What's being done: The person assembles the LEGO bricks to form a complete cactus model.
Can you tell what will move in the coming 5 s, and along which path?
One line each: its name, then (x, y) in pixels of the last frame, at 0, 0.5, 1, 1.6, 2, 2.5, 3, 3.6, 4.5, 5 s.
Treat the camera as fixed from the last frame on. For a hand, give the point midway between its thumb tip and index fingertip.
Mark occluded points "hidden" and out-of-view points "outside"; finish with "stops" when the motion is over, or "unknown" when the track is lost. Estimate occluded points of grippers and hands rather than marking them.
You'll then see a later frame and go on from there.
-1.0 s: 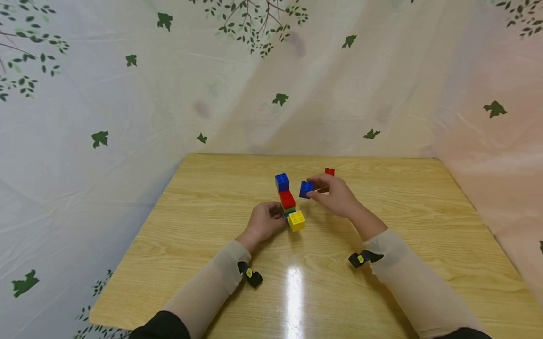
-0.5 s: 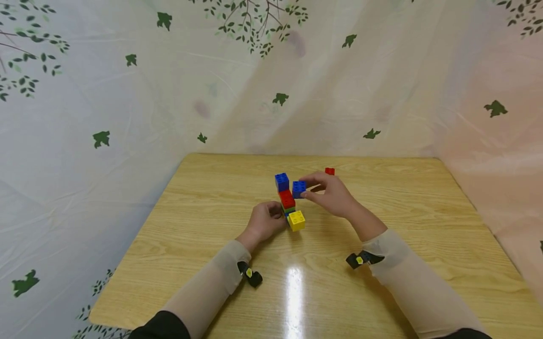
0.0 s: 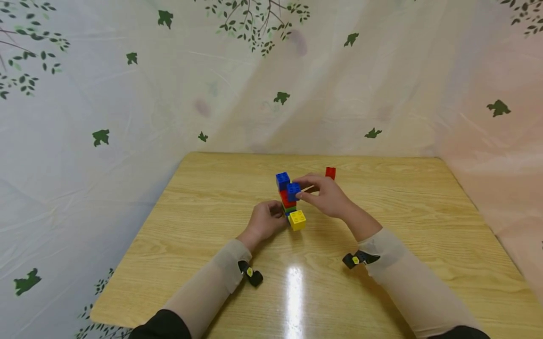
right hand: (296, 189) (292, 189) (291, 191) (291, 192) (292, 192) (305, 187) (323, 175) (331, 168) (333, 174) (332, 175)

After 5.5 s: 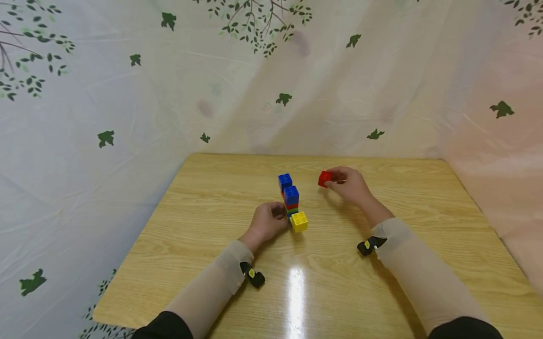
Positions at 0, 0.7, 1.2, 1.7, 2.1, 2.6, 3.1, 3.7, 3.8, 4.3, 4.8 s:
red square LEGO brick: (325, 179) (315, 176) (302, 178) (293, 183) stops
right hand: (328, 177) (317, 174) (305, 176) (296, 179) (294, 181) (293, 183) (293, 184) (295, 183) (296, 182) (310, 197) (311, 213)

